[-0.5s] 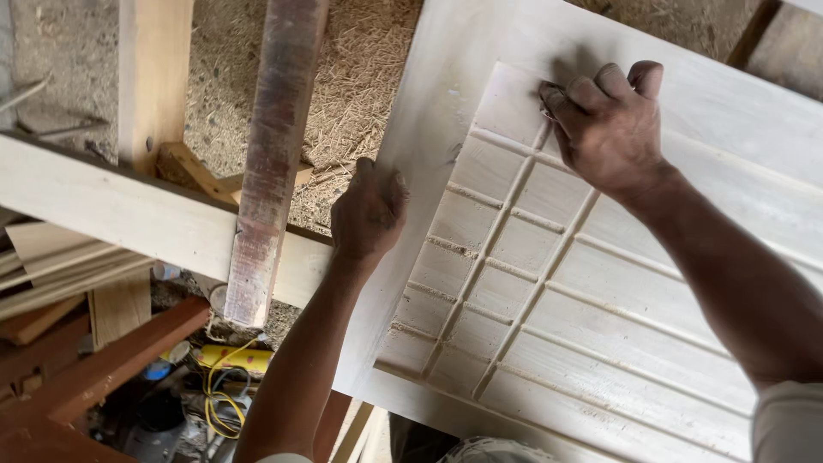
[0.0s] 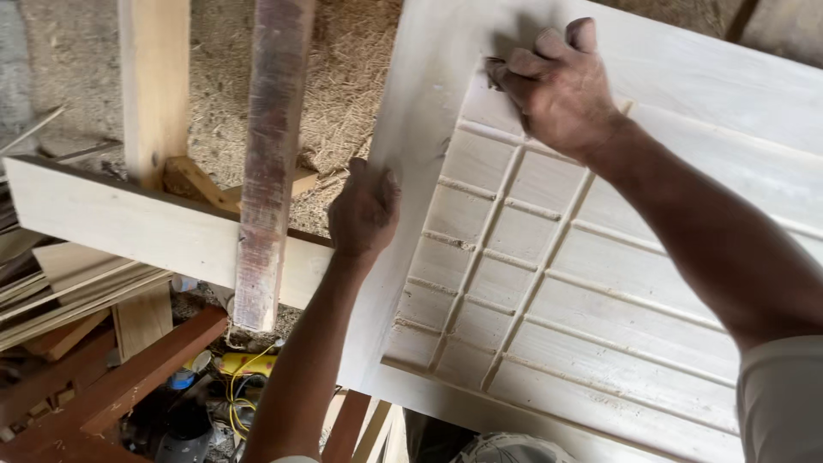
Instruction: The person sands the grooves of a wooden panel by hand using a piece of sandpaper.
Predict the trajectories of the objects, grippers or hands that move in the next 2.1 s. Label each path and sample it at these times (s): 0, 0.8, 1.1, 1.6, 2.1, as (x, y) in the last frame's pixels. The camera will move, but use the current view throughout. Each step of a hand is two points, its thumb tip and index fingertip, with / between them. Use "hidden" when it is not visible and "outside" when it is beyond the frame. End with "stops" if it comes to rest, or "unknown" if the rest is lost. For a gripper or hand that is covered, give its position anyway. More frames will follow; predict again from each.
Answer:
small piece of sandpaper: (494, 73) (509, 76) (511, 78) (485, 72) (462, 141)
right hand: (516, 88)/(510, 71) (501, 99)/(488, 83) (510, 91)/(510, 80) (501, 88)/(490, 87) (477, 145)/(470, 144)

